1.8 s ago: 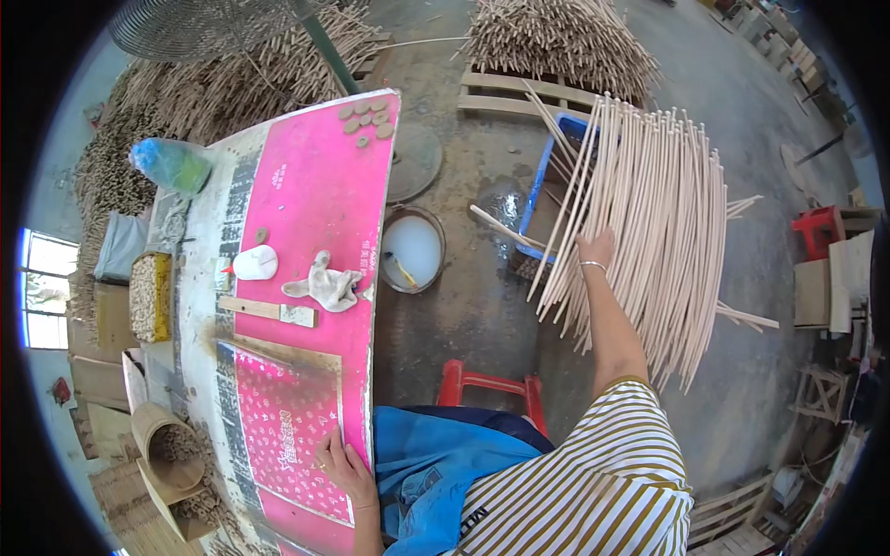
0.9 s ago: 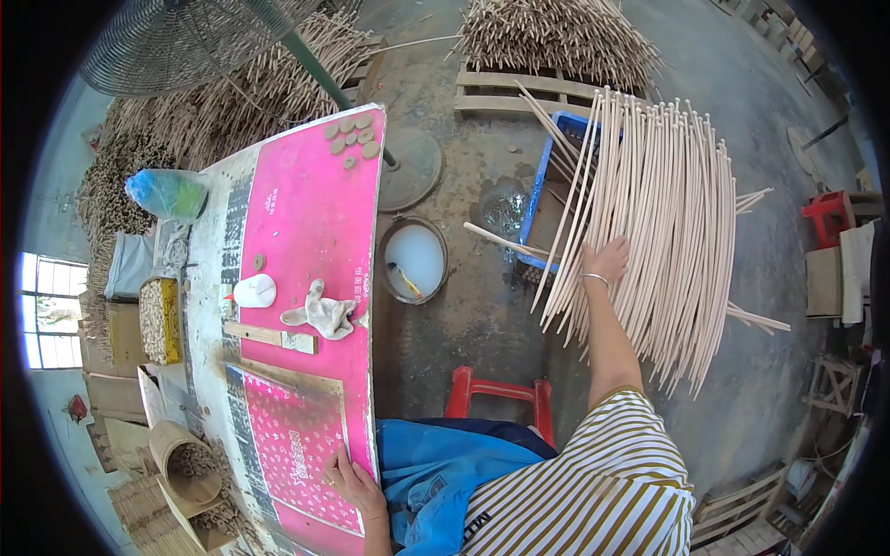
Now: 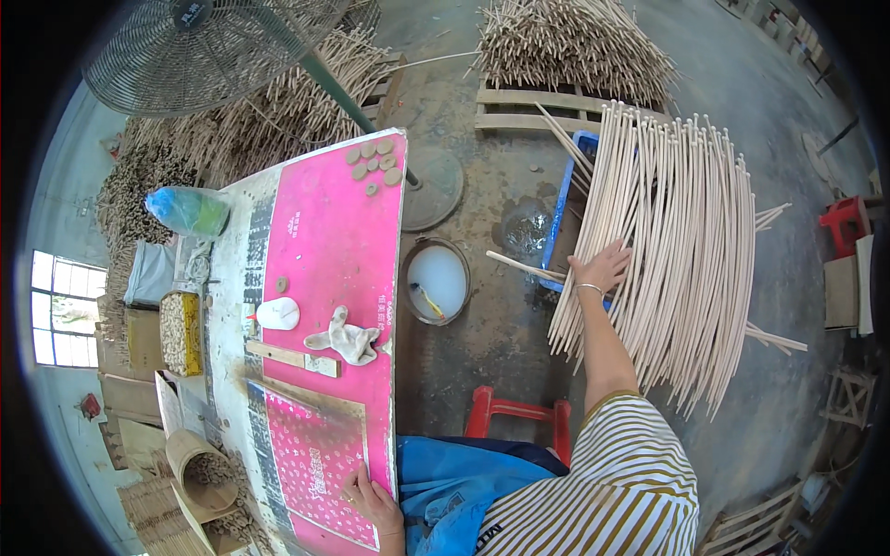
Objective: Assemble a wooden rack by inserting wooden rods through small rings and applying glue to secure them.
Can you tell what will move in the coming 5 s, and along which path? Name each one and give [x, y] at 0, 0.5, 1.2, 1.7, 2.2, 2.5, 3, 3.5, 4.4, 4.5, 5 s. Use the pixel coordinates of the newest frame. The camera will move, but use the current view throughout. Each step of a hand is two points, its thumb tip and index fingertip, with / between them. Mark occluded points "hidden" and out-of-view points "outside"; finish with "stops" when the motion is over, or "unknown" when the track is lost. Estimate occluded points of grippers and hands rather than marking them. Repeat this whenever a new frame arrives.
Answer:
large bundle of wooden rods: [606, 236] [610, 234] [611, 238] [606, 233] [619, 236] [621, 237] [624, 236] [625, 238] [612, 235] stops
right hand: [572, 259]/[622, 240] [577, 254]/[624, 235] [577, 254]/[631, 248] [592, 260]/[623, 234] [621, 247]/[664, 232] [639, 259]/[654, 253] [617, 249]/[647, 237] [629, 260]/[642, 239] [583, 246]/[630, 237] [575, 249]/[622, 234] [591, 249]/[608, 242]

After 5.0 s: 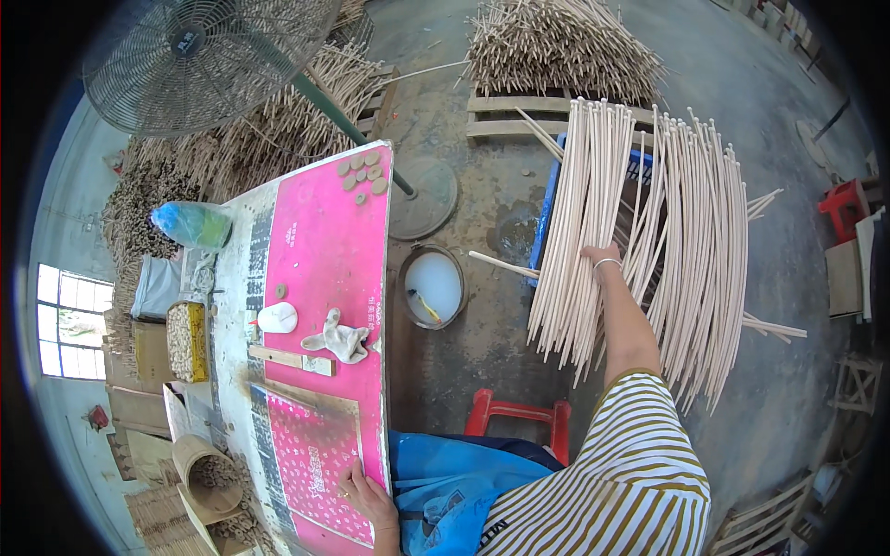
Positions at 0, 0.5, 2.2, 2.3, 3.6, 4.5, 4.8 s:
large bundle of wooden rods: [601, 234] [625, 236] [306, 528] [306, 525] [363, 538] stops
small bundle of wooden rods: hidden hidden hidden hidden hidden [333, 545] [289, 515]
left hand: [368, 478]/[356, 463] [368, 477]/[356, 462] [333, 554]/[263, 555] outside/[268, 555] [370, 543]/[346, 537] [372, 529]/[350, 525] [366, 530]/[344, 526]
right hand: [583, 251]/[600, 243] [613, 245]/[610, 247] outside/[318, 555] outside [359, 506]/[355, 491] [332, 503]/[322, 495] [322, 484]/[309, 468]

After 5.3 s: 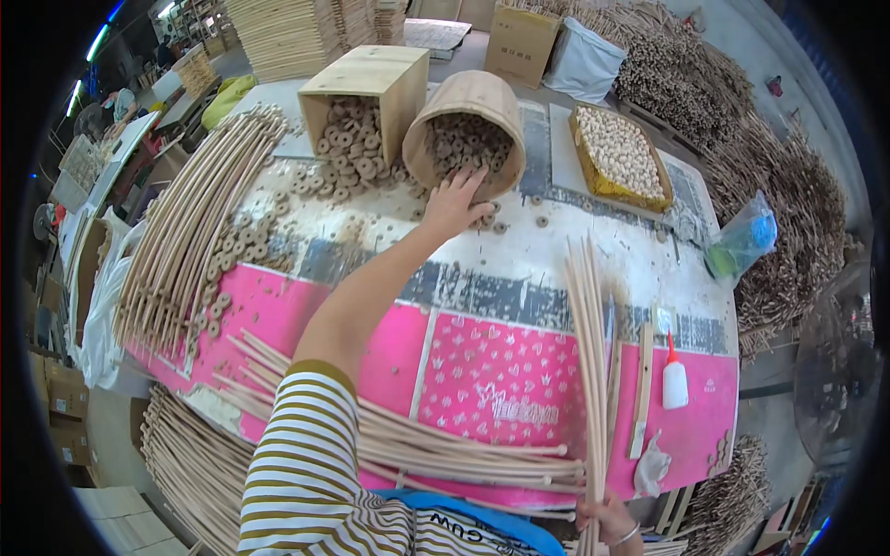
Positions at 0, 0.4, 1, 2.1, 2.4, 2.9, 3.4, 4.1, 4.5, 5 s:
small bundle of wooden rods: [591, 389] [590, 382] [587, 378] [478, 339] [472, 334] [468, 322] [457, 312] [458, 301] [440, 326] [436, 335]
handful of small brown rings: hidden [457, 167] [441, 176] [355, 245] [350, 250] [346, 251] [348, 254] [319, 259] stops
knob-ended wooden rod: hidden hidden hidden hidden hidden hidden hidden [450, 319] [437, 341] [435, 347]
left hand: [488, 209]/[483, 169] [479, 192]/[485, 169] [446, 179]/[444, 173] [359, 225]/[368, 219] [358, 231]/[366, 229] [347, 227]/[359, 227] [353, 227]/[360, 239] [310, 239]/[323, 238] [314, 229]/[323, 230] [316, 228]/[324, 228]
right hand: [581, 508]/[578, 488] [579, 513]/[581, 495] [581, 497]/[590, 477] [539, 488]/[536, 459] [542, 484]/[539, 458] [542, 456]/[544, 428] [536, 443]/[538, 419] [522, 425]/[512, 404] [521, 447]/[506, 433] [516, 449]/[492, 432]

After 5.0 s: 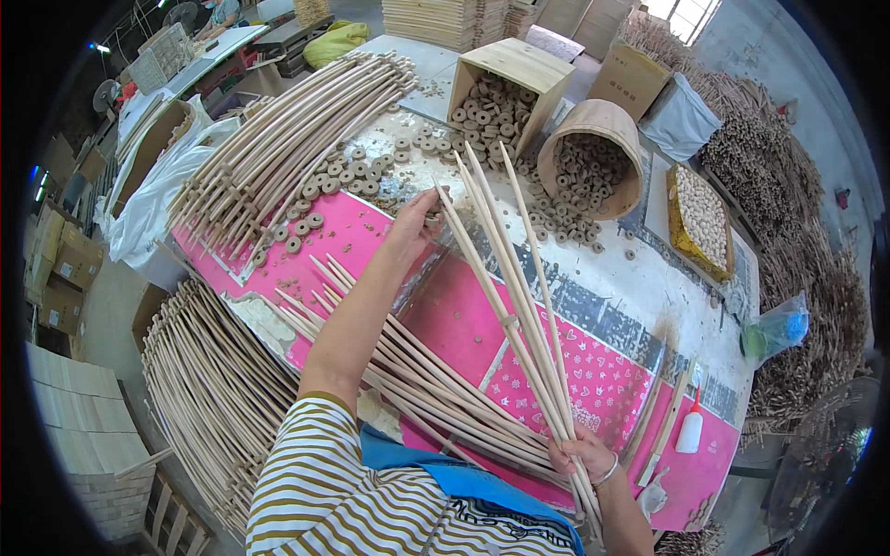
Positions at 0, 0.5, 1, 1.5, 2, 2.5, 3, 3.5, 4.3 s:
small bundle of wooden rods: [526, 322] [524, 323] [524, 312] [527, 284] [516, 274] [528, 282] [554, 273] [513, 319] [534, 292]
handful of small brown rings: [430, 215] [424, 216] [417, 206] [455, 254] [425, 252] [423, 242] [408, 219] [397, 211] [444, 233]
knob-ended wooden rod: [515, 334] [512, 334] [514, 326] [517, 296] [516, 326] stops
left hand: [435, 188]/[442, 191] [431, 192]/[434, 196] [430, 194]/[432, 185] [469, 247]/[470, 237] [425, 223]/[435, 227] [417, 218]/[429, 217] [402, 197]/[417, 200] [385, 184]/[404, 190] [458, 206]/[462, 218]
right hand: [565, 443]/[544, 425] [561, 444]/[543, 428] [568, 430]/[550, 417] [559, 372]/[543, 358] [551, 349]/[551, 328] [558, 354]/[556, 335] [585, 381]/[583, 365] [570, 446]/[566, 431] [559, 397]/[557, 380]

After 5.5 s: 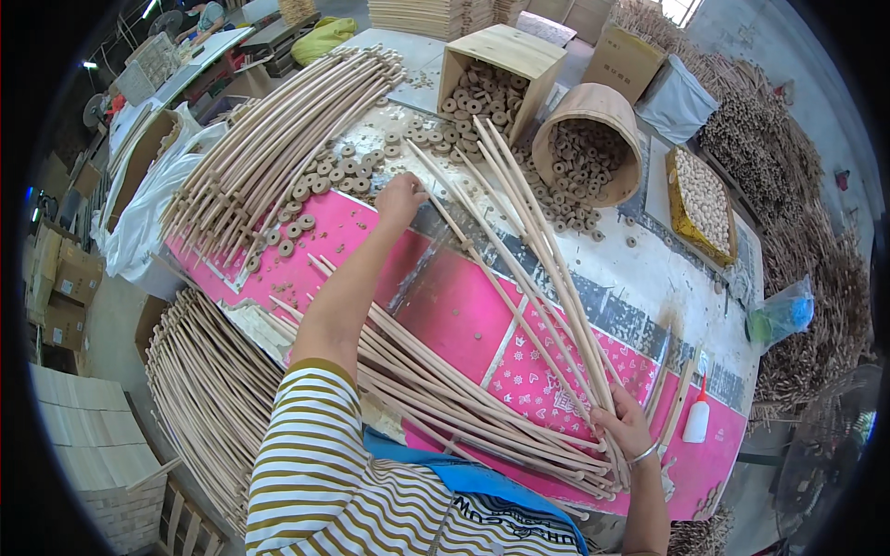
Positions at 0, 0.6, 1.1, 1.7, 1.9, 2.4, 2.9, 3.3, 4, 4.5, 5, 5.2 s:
small bundle of wooden rods: [552, 285] [533, 299] [533, 300] [530, 262] [523, 264] [521, 304] [527, 297] [541, 255] [514, 311] [518, 296] [521, 284] [513, 294]
handful of small brown rings: [413, 193] [405, 198] [402, 208] [400, 221] [390, 209] [384, 198] [402, 208] [424, 233] [377, 202] [408, 212] [383, 215] [375, 206]
knob-ended wooden rod: hidden hidden hidden hidden hidden hidden hidden hidden hidden hidden [541, 275] [494, 305]
left hand: [423, 194]/[413, 183] [410, 179]/[415, 187] [411, 189]/[417, 197] [402, 209]/[410, 203] [389, 194]/[398, 189] [379, 183]/[390, 175] [409, 192]/[406, 177] [433, 217]/[423, 200] [378, 185]/[369, 170] [425, 201]/[393, 174] [383, 192]/[388, 191] [371, 184]/[378, 179]
right hand: [592, 413]/[594, 397] [579, 414]/[580, 397] [576, 413]/[577, 394] [570, 338]/[573, 328] [578, 367]/[575, 356] [582, 413]/[578, 407] [575, 402]/[571, 394] [584, 342]/[584, 330] [586, 421]/[581, 423] [577, 399]/[571, 400] [587, 371]/[582, 355] [585, 395]/[580, 380]

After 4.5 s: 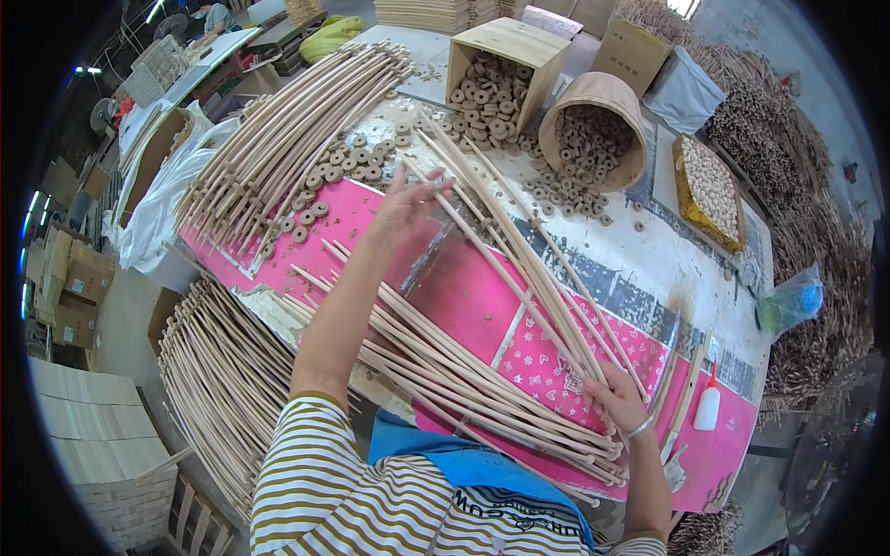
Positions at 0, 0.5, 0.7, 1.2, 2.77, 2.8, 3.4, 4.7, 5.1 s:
handful of small brown rings: [420, 199] [396, 203] [388, 194] hidden hidden hidden hidden hidden hidden
knob-ended wooden rod: hidden [550, 258] [505, 288] [504, 301] [607, 266] [605, 269] [581, 312] hidden hidden
left hand: [437, 187]/[405, 163] [396, 180]/[400, 180] [384, 173]/[391, 169] [386, 169]/[388, 160] [546, 201]/[542, 192] [541, 189]/[539, 185] [480, 161]/[490, 166] [405, 220]/[406, 206] [358, 277]/[366, 258]
right hand: [587, 381]/[581, 383] [597, 353]/[592, 338] [595, 378]/[590, 363] [595, 389]/[590, 376] [633, 368]/[632, 355] [633, 374]/[633, 362] [618, 389]/[616, 376] [540, 377]/[556, 334] [515, 425]/[524, 398]

